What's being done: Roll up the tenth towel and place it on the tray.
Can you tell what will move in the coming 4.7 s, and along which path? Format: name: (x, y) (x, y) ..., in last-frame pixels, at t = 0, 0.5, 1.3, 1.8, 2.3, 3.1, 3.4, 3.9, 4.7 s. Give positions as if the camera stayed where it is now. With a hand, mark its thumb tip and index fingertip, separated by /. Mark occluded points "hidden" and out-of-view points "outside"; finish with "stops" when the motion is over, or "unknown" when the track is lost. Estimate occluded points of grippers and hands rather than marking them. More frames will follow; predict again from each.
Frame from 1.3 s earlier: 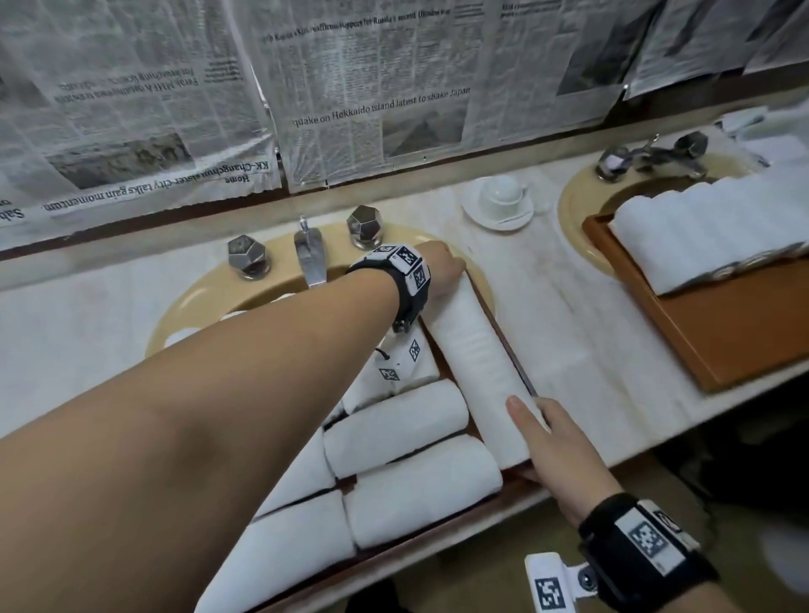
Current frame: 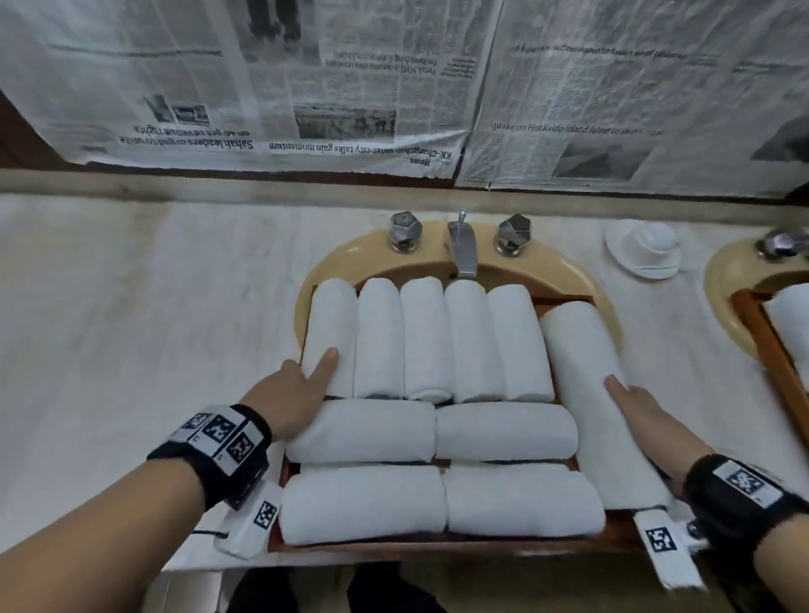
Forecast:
wooden tray of rolled white towels: (449, 423) (200, 462) outside outside outside outside outside outside outside
long rolled white towel: (598, 398) (388, 381) (143, 265) (117, 254) (36, 201) (36, 201) (36, 201) outside outside
left hand: (336, 346)/(303, 375) (35, 427)/(48, 473) outside outside outside outside outside outside outside
right hand: (604, 368)/(607, 389) (374, 366)/(403, 361) (61, 273)/(143, 261) (37, 269)/(121, 241) (95, 231)/(149, 215) (54, 234)/(119, 237) (49, 227)/(119, 208) (25, 229)/(73, 208) outside

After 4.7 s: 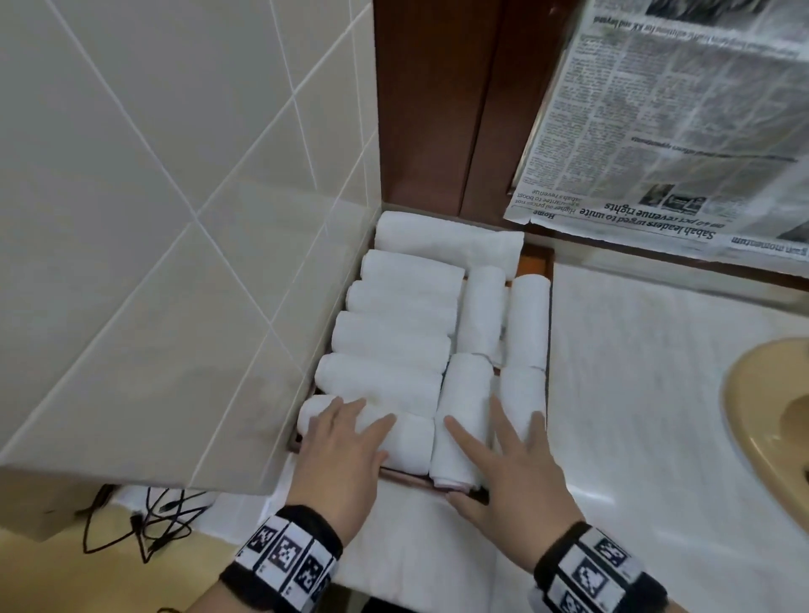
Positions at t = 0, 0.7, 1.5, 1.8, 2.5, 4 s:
left hand: (380, 463)/(387, 424) (397, 424)/(397, 385) (465, 426)/(440, 364) (467, 426)/(440, 364) (469, 430)/(440, 366) (468, 450)/(441, 363)
right hand: (444, 492)/(453, 411) (471, 433)/(496, 364) (536, 299)/(551, 291) (520, 291)/(550, 277) (497, 301)/(525, 275) (494, 404)/(530, 361)

